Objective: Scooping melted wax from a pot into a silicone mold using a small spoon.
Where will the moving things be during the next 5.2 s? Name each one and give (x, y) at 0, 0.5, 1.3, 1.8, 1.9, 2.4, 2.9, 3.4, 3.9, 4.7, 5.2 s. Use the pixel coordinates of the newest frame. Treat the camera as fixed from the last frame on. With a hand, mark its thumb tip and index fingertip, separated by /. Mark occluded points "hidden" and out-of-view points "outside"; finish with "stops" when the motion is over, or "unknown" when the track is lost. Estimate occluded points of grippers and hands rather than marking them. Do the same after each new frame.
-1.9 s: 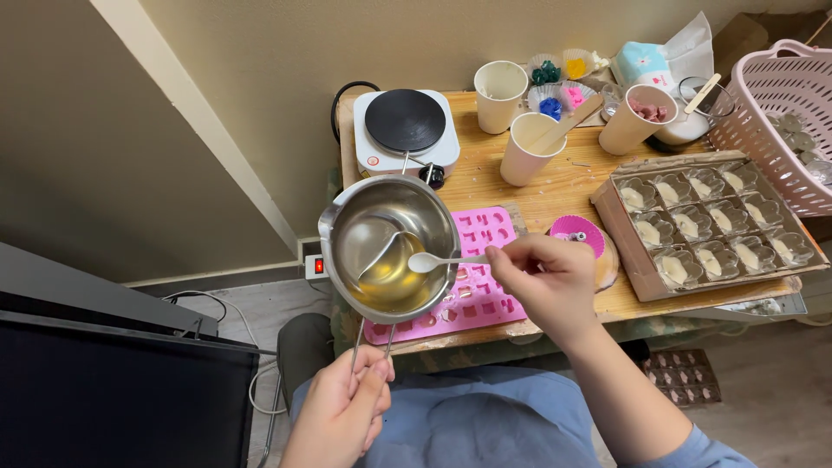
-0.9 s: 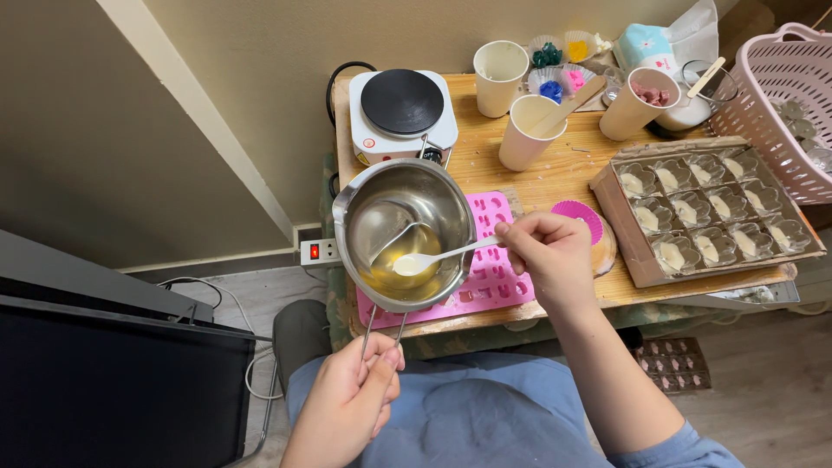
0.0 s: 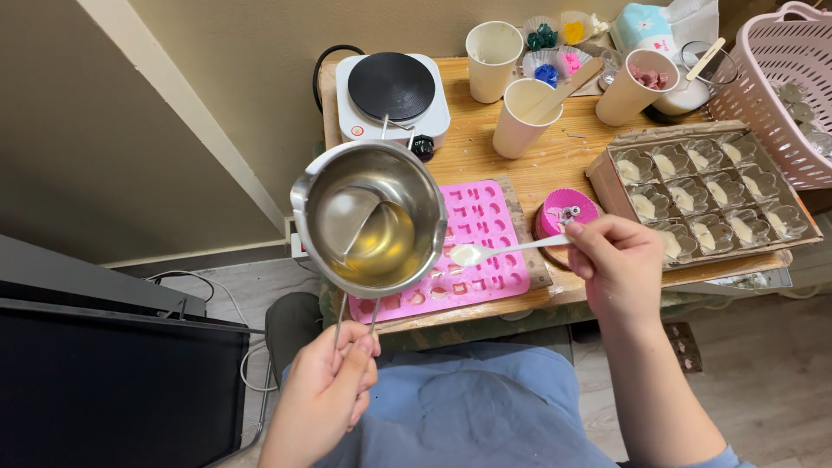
stainless steel melting pot: (372, 220) (348, 215) (347, 214) (347, 214) (348, 215) (350, 217) (358, 217) (400, 226) (400, 229) (393, 217) (386, 213)
small white plastic spoon: (502, 250) (503, 278) (517, 273) (524, 277) (523, 279) (519, 290) (520, 285) (462, 243) (446, 253) (513, 256) (524, 278)
left hand: (367, 345)/(376, 354) (350, 341)/(360, 352) (350, 340)/(359, 354) (351, 340)/(360, 354) (351, 340)/(360, 354) (352, 342)/(362, 354) (358, 344)/(366, 355) (387, 352)/(392, 362) (388, 352)/(391, 369) (383, 346)/(388, 358) (378, 344)/(383, 356)
right hand: (573, 226)/(574, 244) (561, 258)/(563, 272) (578, 256)/(580, 268) (580, 265)/(585, 277) (579, 267)/(586, 280) (558, 300)/(574, 306) (571, 300)/(588, 301) (511, 251)/(519, 259) (505, 232)/(508, 244) (582, 234)/(585, 253) (586, 264)/(592, 279)

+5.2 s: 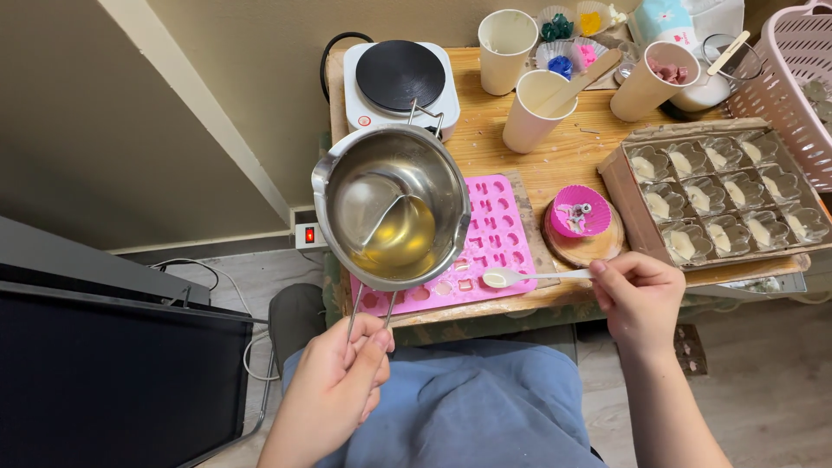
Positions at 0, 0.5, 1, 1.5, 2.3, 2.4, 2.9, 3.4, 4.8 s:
stainless steel melting pot: (394, 207) (389, 204) (386, 205) (385, 206) (421, 215) (424, 218) (427, 216) (413, 213) (359, 206)
small white plastic spoon: (532, 276) (534, 278) (533, 282) (541, 272) (476, 235) (473, 239) (465, 242) (474, 232) (529, 261)
left hand: (384, 340)/(389, 352) (382, 338)/(387, 350) (380, 338)/(386, 349) (380, 337)/(385, 349) (410, 341)/(413, 355) (412, 341)/(414, 355) (415, 340)/(416, 354) (403, 337)/(409, 349) (363, 335)/(372, 347)
right hand: (597, 263)/(602, 278) (592, 272)/(601, 286) (590, 284)/(603, 297) (609, 268)/(615, 289) (530, 237)/(533, 250) (526, 236)/(529, 248) (525, 222)/(529, 236) (537, 215)/(541, 230) (587, 251)/(590, 266)

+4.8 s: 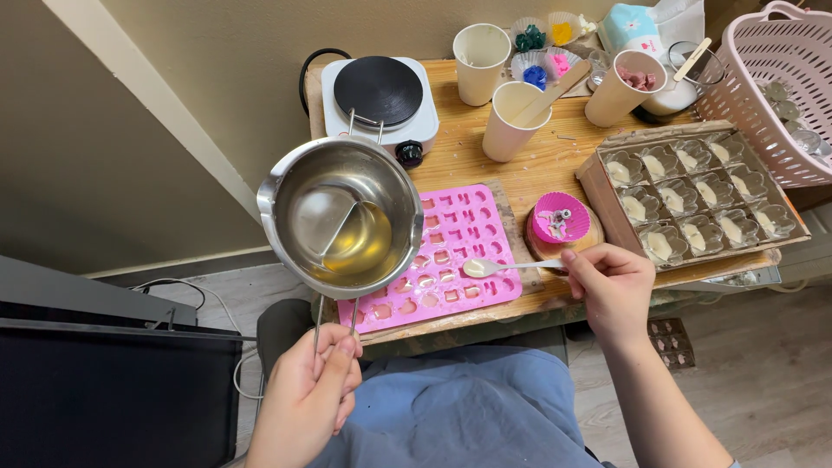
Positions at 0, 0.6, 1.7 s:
stainless steel melting pot: (342, 217) (339, 217) (362, 221)
small white plastic spoon: (512, 265) (510, 267) (489, 240)
right hand: (568, 253)/(571, 268) (558, 261)/(566, 273) (553, 243)/(562, 252)

